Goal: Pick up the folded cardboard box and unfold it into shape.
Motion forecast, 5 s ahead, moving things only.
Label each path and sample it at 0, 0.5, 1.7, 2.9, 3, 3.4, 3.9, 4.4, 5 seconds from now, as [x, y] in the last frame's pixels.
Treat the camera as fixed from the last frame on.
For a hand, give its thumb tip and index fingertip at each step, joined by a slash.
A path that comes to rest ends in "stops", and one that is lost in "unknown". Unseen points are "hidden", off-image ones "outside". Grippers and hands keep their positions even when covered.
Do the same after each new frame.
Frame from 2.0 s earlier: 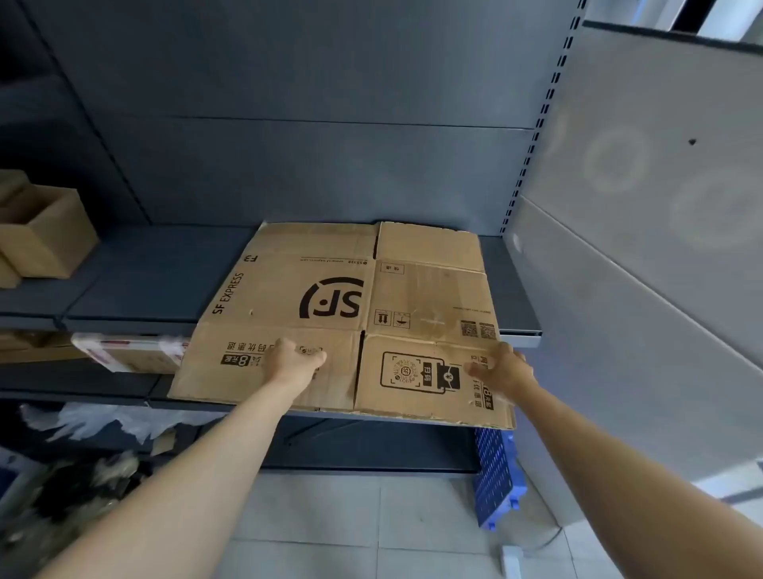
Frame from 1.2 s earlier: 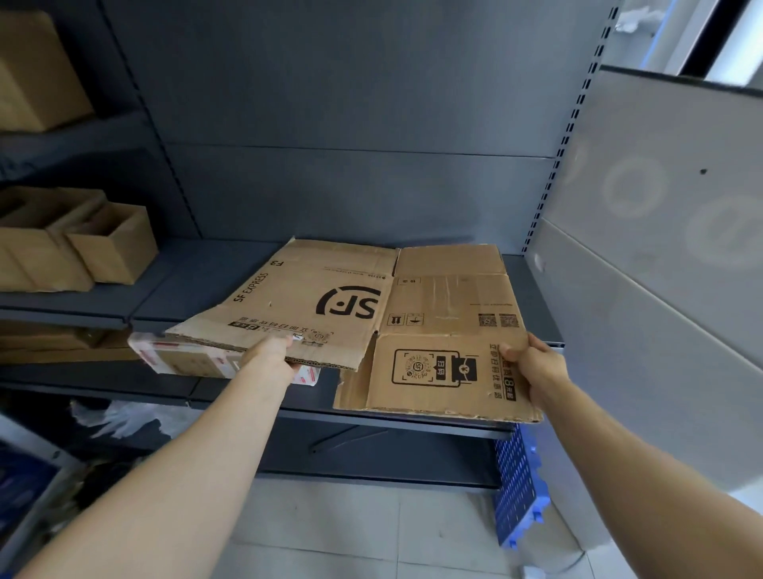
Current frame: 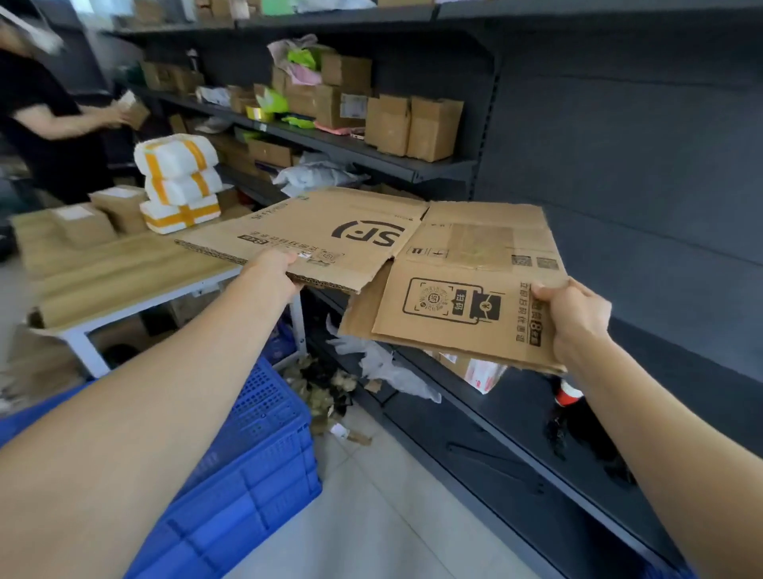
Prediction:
brown SF Express cardboard box: [399, 263] [207, 304] outside outside outside outside outside outside outside
left hand: [304, 257]/[298, 258] [69, 343]/[64, 336] outside unknown
right hand: [537, 284]/[545, 274] [355, 278]/[361, 260] [94, 339]/[106, 330] [76, 398]/[86, 400] [72, 387]/[80, 391] [99, 368]/[93, 383] [60, 337]/[82, 349] [5, 369]/[6, 361] outside/[10, 363]

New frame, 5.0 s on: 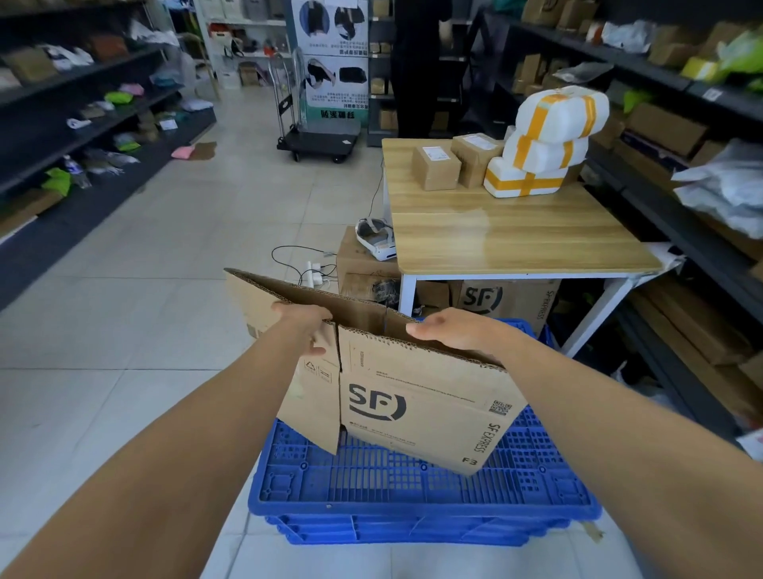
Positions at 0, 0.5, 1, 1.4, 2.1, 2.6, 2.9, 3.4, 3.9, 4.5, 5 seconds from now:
brown SF Express cardboard box: [376, 376] [391, 384] [385, 384] [395, 389] [374, 382] [375, 380] [375, 379] [368, 381] stops
left hand: [332, 319]/[295, 313] [294, 332]/[293, 310] [293, 326]/[302, 312] [280, 341]/[296, 331] [272, 352]/[285, 320] [280, 347]/[285, 313] [278, 352]/[283, 313] [322, 369]/[323, 331] [336, 372]/[336, 371] [315, 386]/[311, 387] [311, 375]/[296, 336]
right hand: [406, 327]/[423, 339] [442, 323]/[463, 330] [478, 315]/[482, 332] [476, 316]/[476, 330] [473, 330]/[466, 337] [441, 312]/[427, 288] [442, 306]/[432, 275] [433, 305]/[440, 271] [418, 310]/[431, 297] [407, 337]/[410, 351] [412, 281]/[427, 256]

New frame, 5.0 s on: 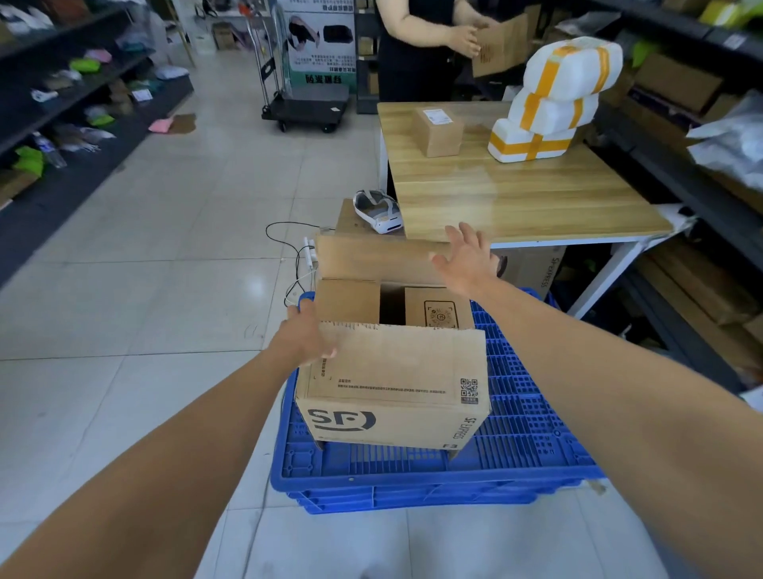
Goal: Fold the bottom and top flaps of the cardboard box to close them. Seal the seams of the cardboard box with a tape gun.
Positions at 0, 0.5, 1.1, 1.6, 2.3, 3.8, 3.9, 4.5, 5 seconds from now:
orange tape gun with tape roll: [485, 359] [485, 359] [485, 359] [478, 366] [470, 352] [435, 253] [450, 260] [405, 302] [394, 316]
left hand: [334, 354]/[314, 314] [334, 353]/[334, 288] [377, 323]/[398, 313] [419, 324]/[432, 325] [416, 306]/[432, 317] [340, 247]/[352, 250] [309, 249]/[321, 258] [285, 293]/[271, 309] [286, 318]/[277, 333]
right hand: [435, 252]/[448, 225] [425, 313]/[427, 323] [487, 298]/[475, 308] [479, 357]/[480, 351] [455, 354]/[464, 363] [444, 231]/[427, 250] [446, 238]/[439, 260] [385, 285]/[404, 300] [369, 304]/[402, 314]

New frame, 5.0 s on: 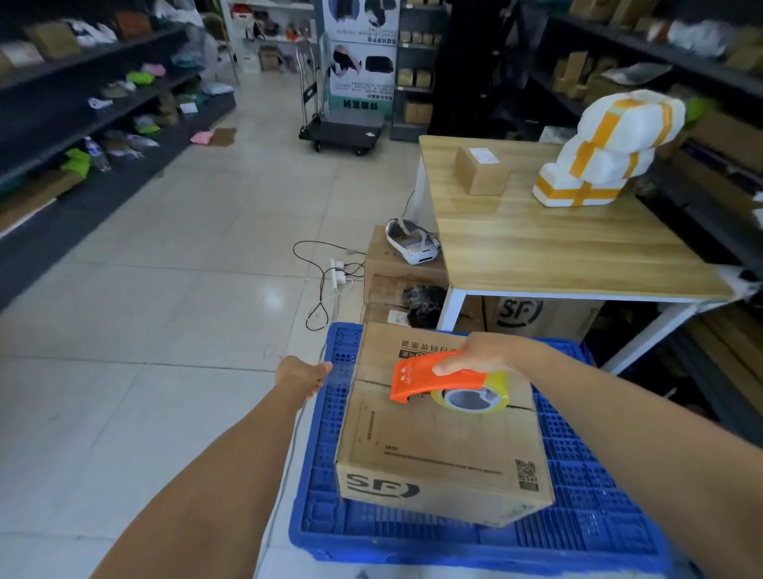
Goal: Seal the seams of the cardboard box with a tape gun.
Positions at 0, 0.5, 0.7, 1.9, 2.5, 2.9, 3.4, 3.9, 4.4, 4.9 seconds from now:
brown SF Express cardboard box: [439, 427] [439, 427] [448, 428] [469, 433] [520, 429] [517, 430] [515, 429] [514, 428] [522, 432] [521, 429]
orange tape gun with tape roll: [453, 381] [449, 382] [452, 383] [533, 383] [640, 402] [630, 402] [639, 403] [715, 407] [717, 420] [623, 424]
left hand: [330, 364]/[320, 381] [350, 383]/[341, 397] [355, 387]/[332, 407] [390, 376]/[383, 386] [423, 358]/[422, 382] [483, 371]/[437, 344] [524, 388]/[486, 353] [519, 390]/[479, 354] [512, 392]/[475, 355] [591, 406]/[540, 365]
right hand: [428, 366]/[457, 375] [424, 368]/[455, 376] [427, 368]/[461, 370] [508, 372]/[539, 384] [610, 386]/[641, 399] [595, 380]/[626, 390] [613, 383]/[643, 399] [686, 389]/[715, 405] [680, 415]/[717, 406] [604, 423]/[610, 405]

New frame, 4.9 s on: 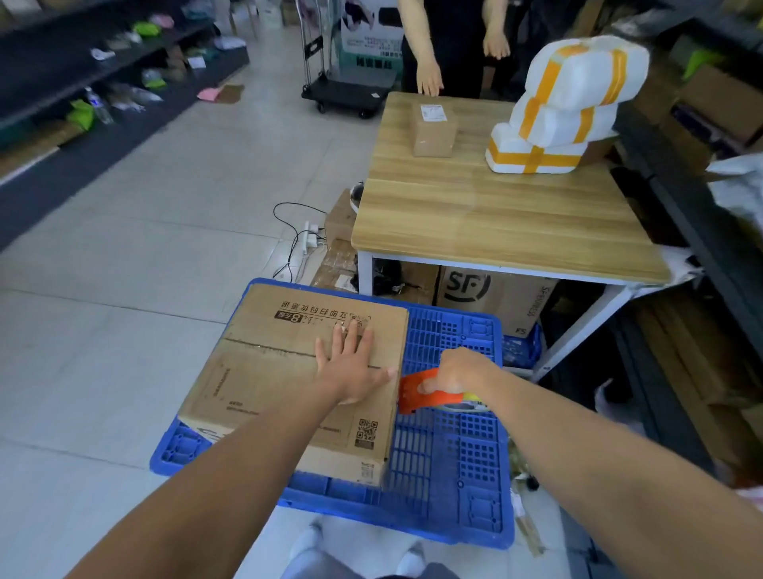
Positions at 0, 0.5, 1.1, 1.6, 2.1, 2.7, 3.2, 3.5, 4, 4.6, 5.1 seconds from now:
brown SF Express cardboard box: [304, 380] [307, 380] [315, 383] [310, 370] [301, 377] [381, 366] [362, 366] stops
orange tape gun with tape roll: [442, 392] [471, 388] [379, 287] [383, 294] [390, 313] [486, 324] [397, 277] [371, 269] [395, 250] [423, 223] [421, 211]
left hand: [396, 367]/[369, 324] [410, 371]/[368, 321] [240, 371]/[186, 361] [234, 369]/[177, 374] [233, 362]/[181, 365] [325, 316]/[297, 285] [335, 243]/[342, 262] [335, 248]/[341, 255] [348, 227]/[356, 238] [265, 238]/[284, 247] [265, 247]/[259, 256]
right hand: [415, 387]/[445, 373] [448, 379]/[462, 381] [362, 279]/[397, 285] [371, 297]/[375, 272] [372, 308]/[378, 315] [479, 328]/[485, 328] [394, 290]/[401, 287] [368, 277]/[373, 283] [391, 247]/[386, 257] [400, 206]/[428, 227] [403, 206]/[428, 218]

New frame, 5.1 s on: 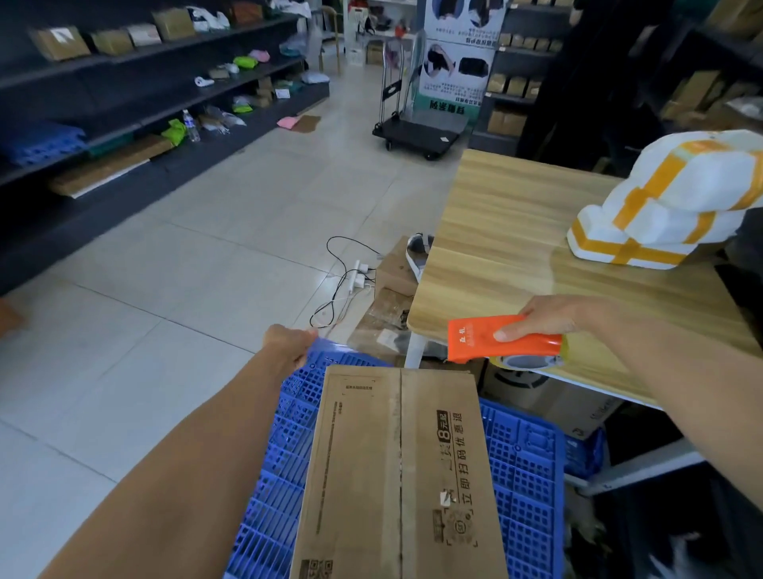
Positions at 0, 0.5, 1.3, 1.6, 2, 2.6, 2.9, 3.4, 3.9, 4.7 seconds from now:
orange tape gun with tape roll: [507, 340] [542, 358] [531, 368] [531, 371] [533, 374] [535, 377] [539, 370] [604, 366] [517, 397] [500, 371]
left hand: [317, 334]/[308, 343] [307, 345]/[300, 360] [310, 362]/[304, 368] [322, 370]/[325, 381] [317, 376]/[313, 395] [466, 398]/[456, 362] [456, 391]/[452, 354] [454, 393]/[454, 355] [454, 396]/[452, 359] [345, 355]/[326, 368]
right hand: [490, 340]/[511, 341] [533, 361]/[549, 357] [506, 363]/[531, 360] [510, 364]/[533, 360] [508, 368]/[531, 373] [511, 373]/[535, 375] [518, 367]/[537, 370] [580, 364]/[604, 365] [495, 393]/[524, 382] [478, 353]/[488, 365]

